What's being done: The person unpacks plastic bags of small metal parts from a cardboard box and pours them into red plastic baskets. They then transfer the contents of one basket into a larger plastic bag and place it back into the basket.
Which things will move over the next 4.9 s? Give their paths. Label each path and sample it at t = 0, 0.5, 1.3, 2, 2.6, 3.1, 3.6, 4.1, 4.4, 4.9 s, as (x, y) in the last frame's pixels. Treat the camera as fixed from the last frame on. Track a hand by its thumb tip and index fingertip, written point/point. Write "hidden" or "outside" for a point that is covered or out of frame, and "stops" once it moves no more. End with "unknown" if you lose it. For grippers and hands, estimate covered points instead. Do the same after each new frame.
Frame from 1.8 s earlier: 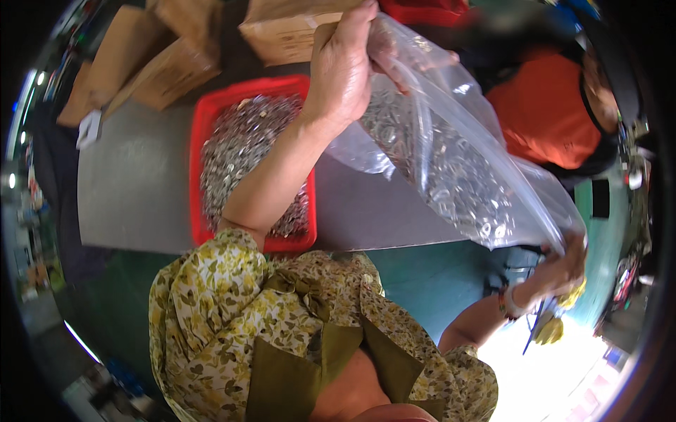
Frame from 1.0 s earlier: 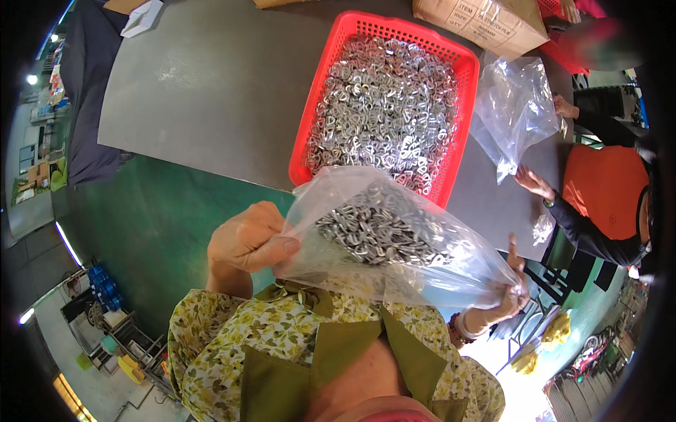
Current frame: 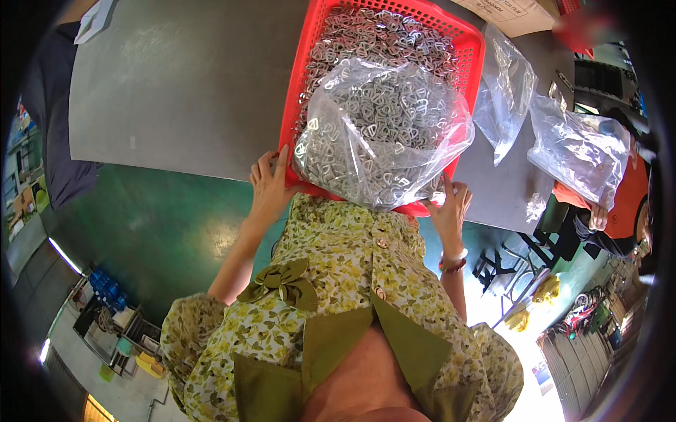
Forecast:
clear plastic bag: (380, 135) (380, 135) (389, 143) (380, 145) (360, 175) (354, 153) (397, 130) (434, 150) (433, 173) (482, 173)
red basket of metal parts: (380, 105) (387, 92) (385, 99) stops
left hand: (299, 181)/(286, 148) (293, 151)/(290, 141) (280, 119)/(277, 129) (277, 87)/(274, 95) (320, 46)/(317, 19) outside outside outside unknown
right hand: (422, 203)/(446, 174) (435, 181)/(438, 167) (462, 181)/(472, 176) (446, 230)/(448, 229) (356, 251)/(359, 238) (338, 259)/(331, 253) (440, 256)/(426, 261) (450, 253)/(452, 247) (423, 270)/(433, 260) (471, 264)/(491, 248)

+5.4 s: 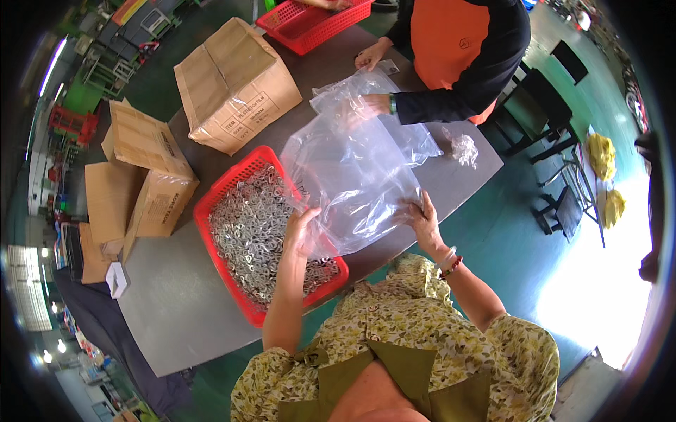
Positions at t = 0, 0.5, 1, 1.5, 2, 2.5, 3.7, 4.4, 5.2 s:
clear plastic bag: (351, 181) (292, 148) (357, 171) (383, 107) outside stops
red basket of metal parts: (266, 234) (266, 234) (266, 234) (266, 234) (266, 234) (266, 234) (265, 236) (255, 249) (231, 256)
left hand: (317, 211)/(316, 194) (270, 189)/(275, 184) (322, 194)/(319, 191) (356, 141)/(346, 136) (326, 191)/(317, 179) (228, 295)/(219, 290) (238, 269)/(227, 268) (237, 246)/(246, 247) (205, 281)/(217, 280)
right hand: (410, 205)/(408, 190) (377, 158)/(375, 160) (421, 195)/(418, 203) (439, 138)/(436, 145) (430, 136)/(434, 125) (369, 245)/(368, 235) (359, 210)/(364, 211) (340, 192)/(351, 208) (296, 241)/(305, 238)

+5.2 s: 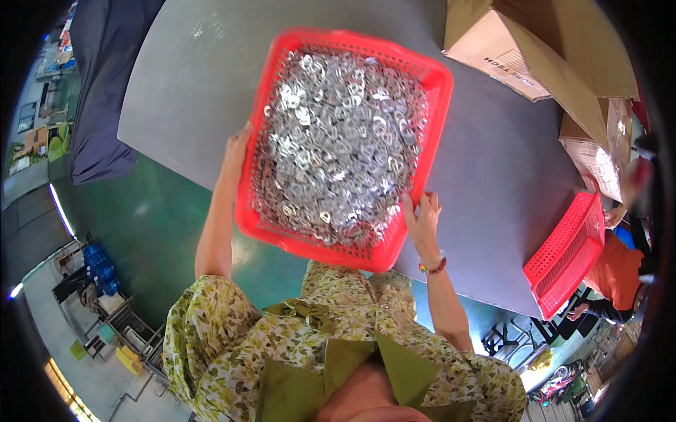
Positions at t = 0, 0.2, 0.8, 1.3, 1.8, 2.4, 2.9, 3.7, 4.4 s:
red basket of metal parts: (340, 148) (328, 131) (300, 87) stops
empty red plastic basket: (567, 253) (567, 253) (567, 253) (567, 253) (590, 234) (586, 211) (588, 211) (590, 213) (580, 207)
left hand: (246, 120)/(255, 126) (238, 109)/(235, 108) (300, 99)/(295, 77) (434, 99)/(418, 77) (521, 156)/(513, 134) (499, 192)/(499, 167) (486, 186)/(482, 158) (505, 183)/(504, 162) (498, 180)/(496, 161)
right hand: (402, 196)/(409, 200) (388, 175)/(397, 178) (439, 283)/(438, 279) (437, 313)/(430, 314) (436, 342)/(433, 343) (539, 265)/(538, 259) (528, 229)/(530, 220) (541, 234)/(556, 223) (532, 227)/(532, 227)

